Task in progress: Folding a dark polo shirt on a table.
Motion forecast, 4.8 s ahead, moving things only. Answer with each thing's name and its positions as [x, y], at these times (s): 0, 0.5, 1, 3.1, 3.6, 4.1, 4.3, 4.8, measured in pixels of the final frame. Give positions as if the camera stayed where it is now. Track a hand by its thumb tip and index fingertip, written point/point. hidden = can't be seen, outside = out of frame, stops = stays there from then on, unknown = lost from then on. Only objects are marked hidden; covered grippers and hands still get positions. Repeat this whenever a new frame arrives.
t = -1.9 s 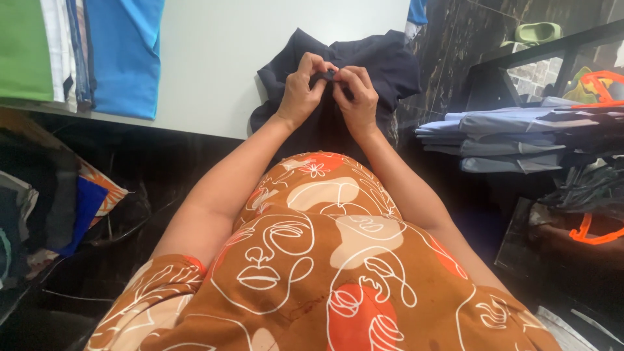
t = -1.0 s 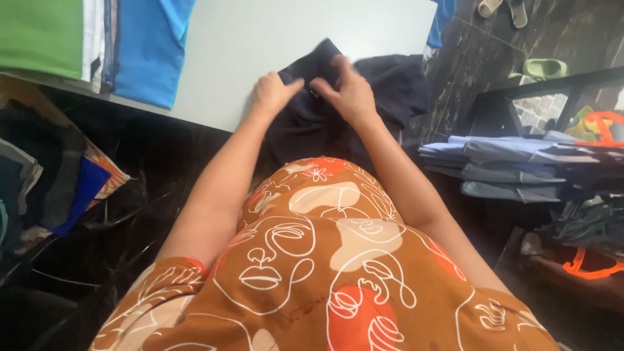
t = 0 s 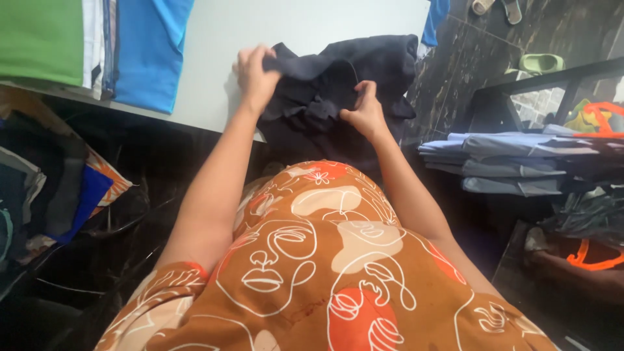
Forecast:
dark navy polo shirt: [331, 102] [328, 106] [321, 103] [377, 91] [345, 106] [324, 117] [319, 119] [327, 122]
left hand: [281, 65]/[272, 53] [266, 66]/[276, 68] [258, 69]/[264, 50] unknown
right hand: [345, 106]/[362, 82] [338, 72]/[337, 66] [390, 51]/[389, 35] [574, 98]/[563, 72] [459, 111]/[441, 109] [433, 120]/[431, 115] [423, 123]/[417, 123] [426, 105]/[430, 103]

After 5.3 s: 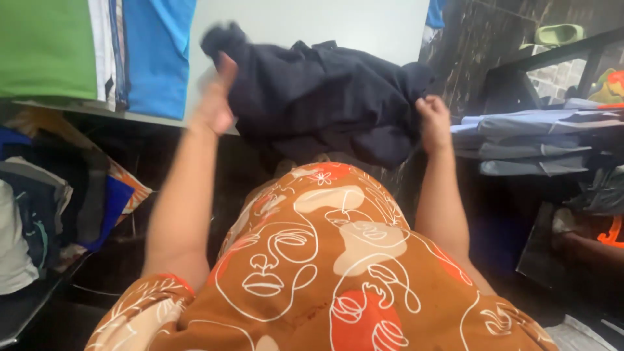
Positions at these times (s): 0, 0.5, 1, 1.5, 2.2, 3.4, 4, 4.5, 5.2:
dark navy polo shirt: [322, 102] [318, 82] [313, 108] [315, 99] [316, 107] hidden [321, 72] [320, 95] [304, 98]
left hand: [218, 55]/[244, 56] [128, 7]/outside [192, 111]/[201, 107] [125, 56]/[132, 36] [187, 63]/[192, 67] unknown
right hand: [420, 99]/[426, 96] [507, 56]/[506, 51] [422, 131]/[418, 130] [513, 94]/[508, 79] [445, 86]/[443, 85] outside [421, 127]/[423, 127] [424, 138]/[434, 132] [394, 62]/[392, 36]

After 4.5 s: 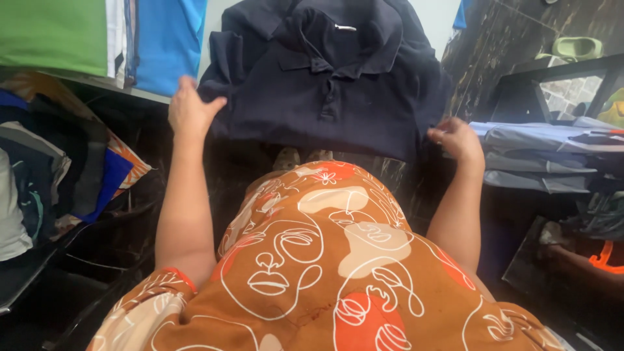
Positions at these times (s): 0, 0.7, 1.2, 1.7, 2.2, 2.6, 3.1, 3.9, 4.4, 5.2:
dark navy polo shirt: [327, 80] [310, 81] [301, 73] [299, 63] [301, 66] [308, 69] [320, 70] [326, 67] [331, 68] [333, 63]
left hand: [226, 102]/[195, 86] [307, 22]/outside [347, 24]/outside [344, 34]/outside [332, 29]/outside [337, 30]/outside [339, 31]/outside [271, 16]/outside [261, 30]/outside [261, 0]/outside
right hand: [429, 132]/[440, 127] [405, 51]/[405, 22] [385, 17]/outside [383, 13]/[371, 6] [404, 38]/[396, 31] [449, 13]/[450, 8] [446, 15]/outside [385, 31]/[396, 12] [386, 63]/[393, 35] [390, 54]/[400, 29]

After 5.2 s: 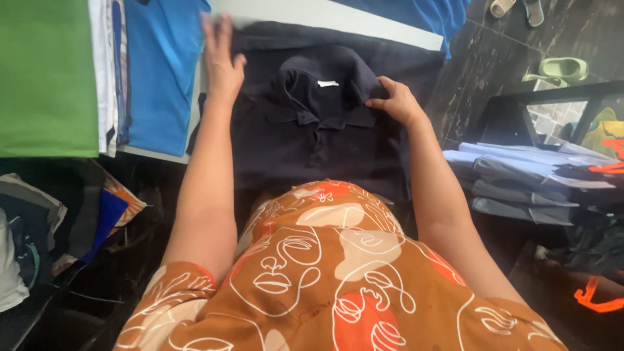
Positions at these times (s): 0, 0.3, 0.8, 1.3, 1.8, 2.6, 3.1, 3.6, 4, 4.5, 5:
dark navy polo shirt: [314, 112] [315, 107] [320, 113] [318, 106] [318, 105] [322, 103] [324, 99] [324, 98] [326, 98] [332, 98] [321, 84]
left hand: [243, 60]/[226, 16] [272, 79]/[250, 55] [276, 88]/[268, 75] [295, 33]/[284, 44] [313, 41]/[311, 51] [314, 53]/[308, 45] [299, 73]/[283, 39] [290, 80]/[283, 67] [283, 60]/[269, 15] [248, 78]/[231, 66] [206, 74]/[188, 74]
right hand: [368, 102]/[376, 78] [370, 102]/[376, 81] [396, 99]/[403, 83] [379, 47]/[377, 54] [385, 48]/[381, 52] [386, 73]/[383, 57] [378, 93]/[378, 56] [411, 106]/[414, 89] [387, 80]/[415, 41] [369, 112]/[379, 84] [428, 132]/[432, 133]

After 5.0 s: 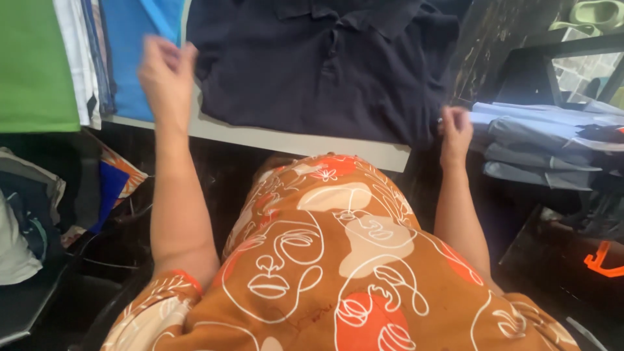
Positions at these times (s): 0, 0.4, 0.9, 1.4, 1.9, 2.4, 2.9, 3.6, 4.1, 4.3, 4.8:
dark navy polo shirt: [324, 60] [324, 59] [323, 68] [324, 68] [312, 88] [308, 57] [312, 57] [314, 48] [319, 55] [320, 51] [314, 38]
left hand: [196, 51]/[176, 53] [225, 83]/[220, 80] [218, 104]/[210, 101] [221, 128]/[225, 116] unknown
right hand: [440, 111]/[444, 113] [431, 124]/[432, 114] [423, 141]/[423, 131] [411, 147]/[408, 131] [514, 82]/[507, 68] [351, 74]/[348, 46] [356, 93]/[361, 60] [344, 116]/[336, 92] [358, 118]/[336, 96] [362, 122]/[330, 108] [427, 73]/[436, 65]

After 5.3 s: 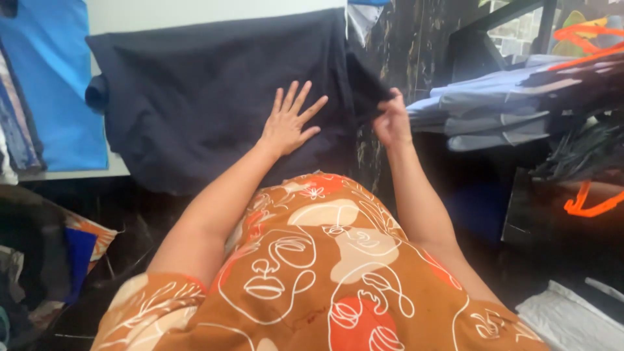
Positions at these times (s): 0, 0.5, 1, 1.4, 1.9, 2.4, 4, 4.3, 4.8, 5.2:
dark navy polo shirt: [229, 99] [223, 110] [228, 107] [229, 100] [224, 105] [225, 103] outside [266, 53] [230, 71] [219, 74]
left hand: [321, 128]/[327, 95] [316, 110]/[319, 80] [322, 117]/[319, 79] [343, 140]/[343, 100] [345, 140]/[340, 96] [271, 77]/[270, 53] unknown
right hand: [381, 102]/[387, 82] [368, 98]/[369, 92] [410, 90]/[420, 79] [380, 116]/[363, 112] [373, 99]/[370, 93] [352, 114]/[359, 119] outside [357, 119]/[346, 109] [349, 99]/[365, 78] [329, 87]/[337, 75]

